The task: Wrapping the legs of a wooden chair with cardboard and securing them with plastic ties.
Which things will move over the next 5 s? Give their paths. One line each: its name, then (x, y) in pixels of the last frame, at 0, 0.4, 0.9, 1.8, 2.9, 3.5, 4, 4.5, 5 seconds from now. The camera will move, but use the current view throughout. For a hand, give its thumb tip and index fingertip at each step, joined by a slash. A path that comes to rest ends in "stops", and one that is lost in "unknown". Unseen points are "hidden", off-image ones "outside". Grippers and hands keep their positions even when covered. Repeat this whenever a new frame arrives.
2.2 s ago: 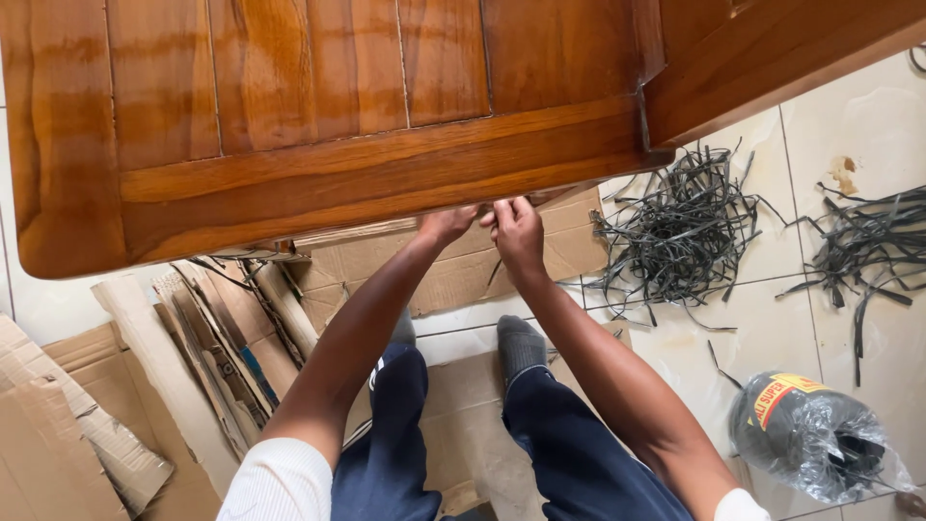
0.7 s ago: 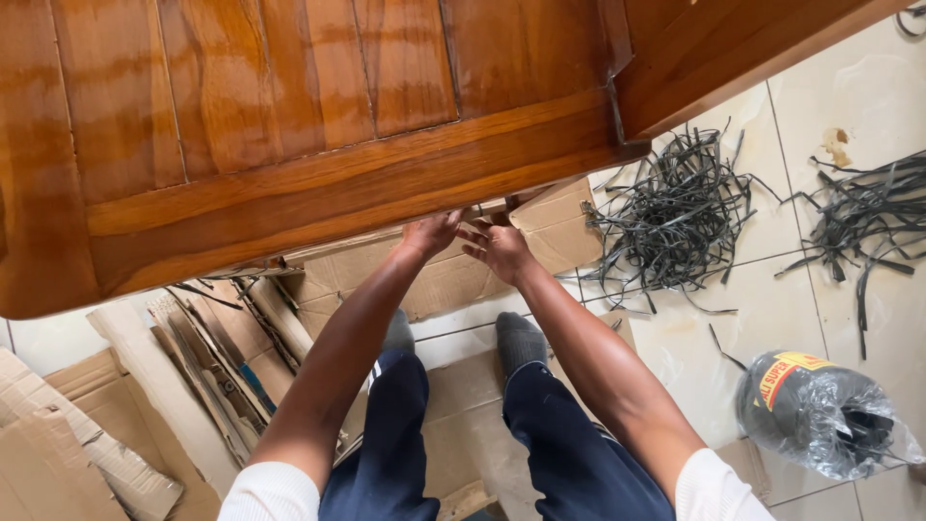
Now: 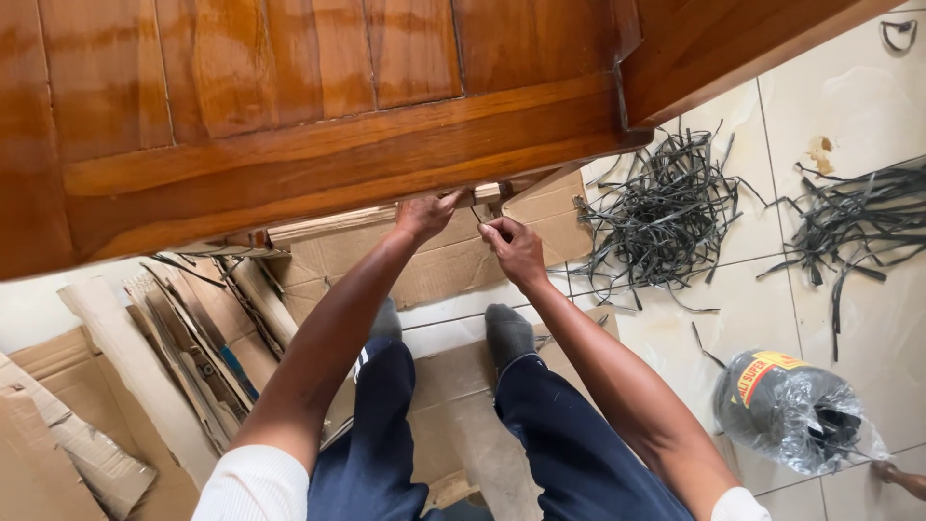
left hand: (465, 190)/(457, 185) (473, 204)/(477, 198) (472, 209)/(474, 202) (469, 210)/(473, 204) (474, 204)/(466, 196) (462, 194)/(452, 183) (447, 196)/(444, 190) (451, 192)/(449, 187) (452, 193)/(450, 184)
right hand: (483, 226)/(486, 230) (480, 225)/(473, 215) (472, 229)/(472, 223) (479, 211)/(481, 209) (484, 208)/(477, 210) (481, 217)/(482, 219) (480, 223)/(484, 228) (479, 224)/(478, 223) (477, 225)/(475, 224)

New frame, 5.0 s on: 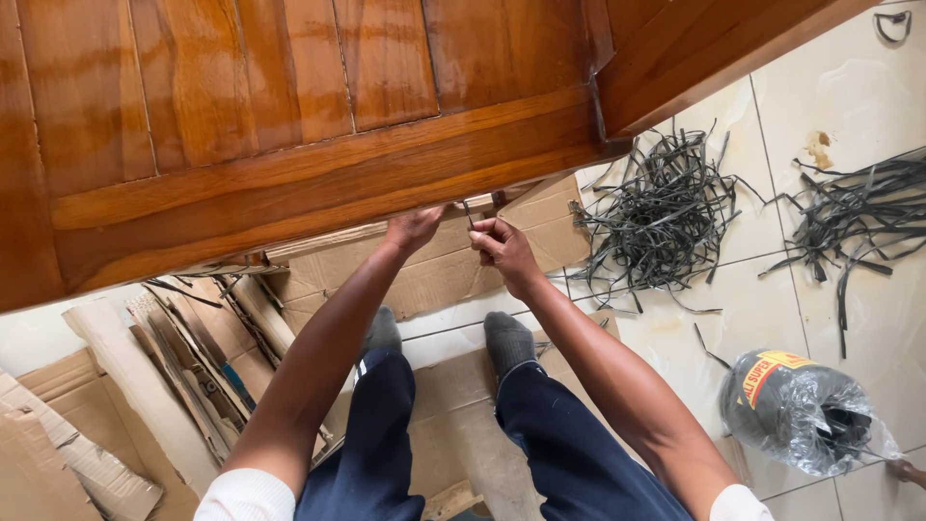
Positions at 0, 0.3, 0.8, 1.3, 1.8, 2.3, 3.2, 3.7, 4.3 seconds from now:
left hand: (449, 201)/(448, 193) (460, 210)/(458, 202) (465, 210)/(460, 199) (464, 212)/(465, 203) (461, 216)/(459, 208) (461, 216)/(456, 206) (461, 213)/(459, 209) (462, 216)/(462, 211) (461, 211)/(453, 206)
right hand: (474, 233)/(473, 231) (476, 220)/(470, 213) (467, 213)/(470, 212) (471, 212)/(472, 213) (468, 213)/(480, 217) (469, 213)/(475, 210) (471, 219)/(466, 216) (470, 218)/(464, 215) (472, 228)/(475, 230)

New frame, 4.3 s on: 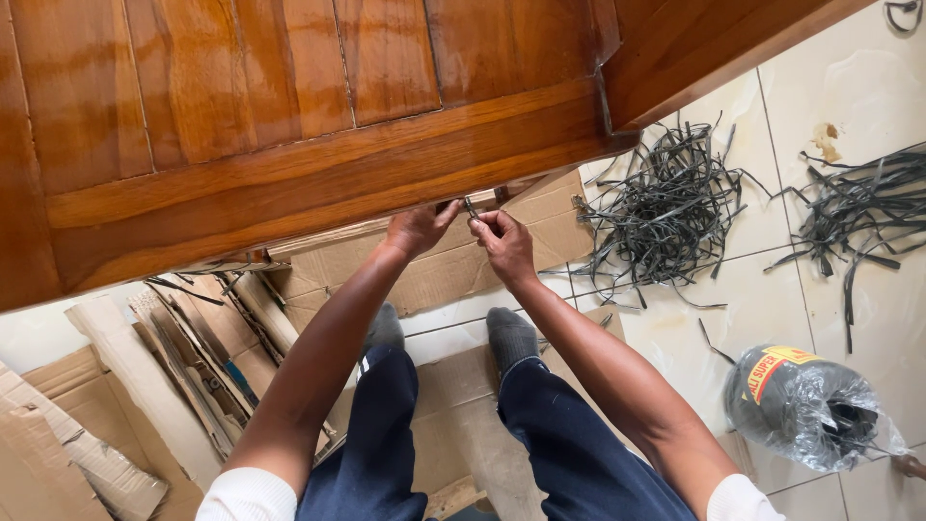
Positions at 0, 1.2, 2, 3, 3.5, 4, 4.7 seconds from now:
black plastic tie: hidden (549, 254) (584, 246) (455, 283) (458, 291) (440, 265) (422, 263)
left hand: (461, 204)/(453, 199) (468, 186)/(471, 171) (495, 253)/(506, 247) (448, 248)/(448, 245) (442, 247)/(436, 240) (404, 191)/(396, 191) (406, 188)/(392, 180)
right hand: (472, 220)/(475, 223) (557, 242)/(559, 242) (608, 228)/(606, 218) (455, 312)/(458, 307) (453, 269)/(450, 272) (431, 234)/(426, 232) (418, 218)/(410, 209)

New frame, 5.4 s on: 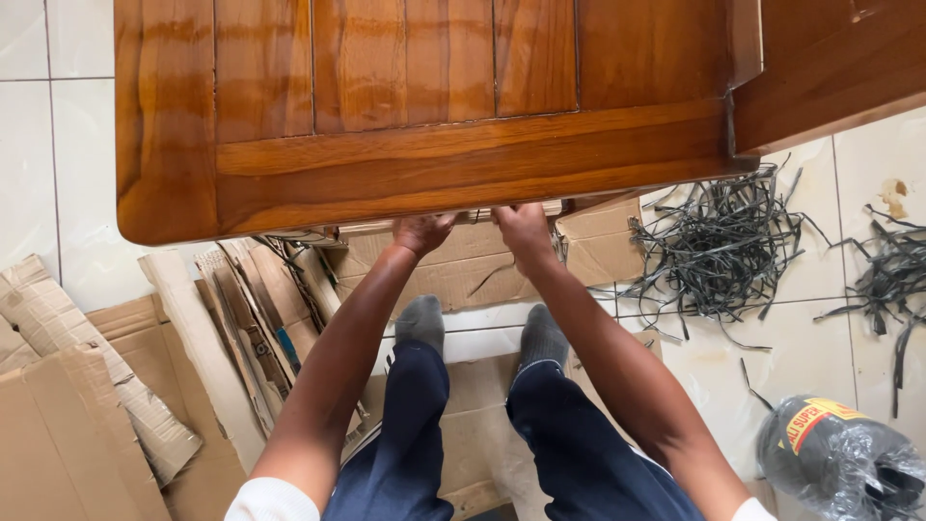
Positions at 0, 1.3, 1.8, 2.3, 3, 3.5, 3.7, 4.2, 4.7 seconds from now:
black plastic tie: (492, 260) (467, 215) (469, 224) (474, 232) (477, 240) (475, 246) (467, 259) (461, 232) (471, 229)
left hand: (459, 206)/(453, 193) (462, 206)/(457, 197) (461, 209)/(449, 201) (443, 206)/(441, 204) (458, 209)/(457, 200) (470, 223)/(460, 213) (471, 226)/(461, 215) (470, 227)/(458, 212) (469, 224)/(457, 206)
right hand: (491, 198)/(495, 214) (476, 236)/(464, 215) (464, 236)/(462, 240) (474, 252)/(475, 249) (475, 216)/(470, 220) (474, 239)/(471, 238) (470, 254)/(463, 245) (473, 225)/(471, 214) (477, 222)/(481, 215)

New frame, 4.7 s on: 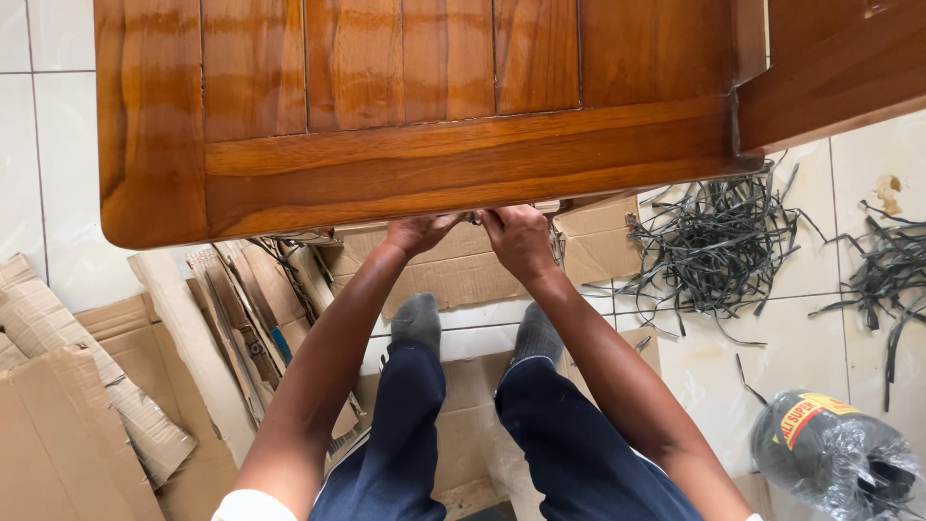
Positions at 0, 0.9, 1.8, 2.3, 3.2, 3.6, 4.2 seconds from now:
left hand: (469, 214)/(457, 195) (467, 217)/(463, 202) (441, 204)/(438, 206) (444, 206)/(447, 195) (471, 210)/(461, 197) stops
right hand: (478, 210)/(483, 204) (478, 210)/(473, 219) (483, 231)/(483, 235) (495, 224)/(487, 226) (480, 207)/(479, 206) stops

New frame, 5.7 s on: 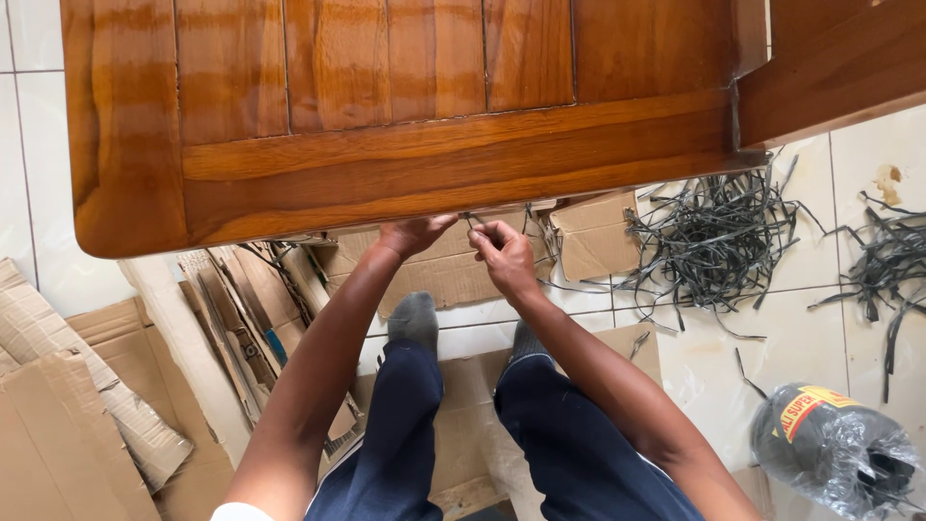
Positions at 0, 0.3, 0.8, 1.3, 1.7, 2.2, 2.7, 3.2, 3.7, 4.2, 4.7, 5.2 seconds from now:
black plastic tie: hidden hidden (582, 271) (582, 271) (608, 269) (570, 245) (512, 277) (459, 306) (462, 307) (441, 270) (441, 249) (452, 234)
left hand: (458, 216)/(448, 204) (460, 213)/(449, 198) (472, 210)/(446, 180) (500, 213)/(492, 175) (559, 272)/(569, 250) (541, 262)/(539, 247) (504, 272)/(505, 275) (442, 274)/(442, 274) (384, 208)/(382, 204) (425, 189)/(421, 186) (432, 178)/(423, 167) (424, 191)/(421, 182)
right hand: (472, 233)/(471, 233) (473, 242)/(475, 247) (490, 260)/(491, 261) (594, 251)/(594, 250) (619, 269)/(635, 259) (555, 280)/(554, 258) (511, 293)/(513, 293) (451, 289)/(444, 286) (451, 290)/(451, 295) (438, 225)/(432, 220) (433, 214)/(427, 215) (447, 208)/(438, 214)

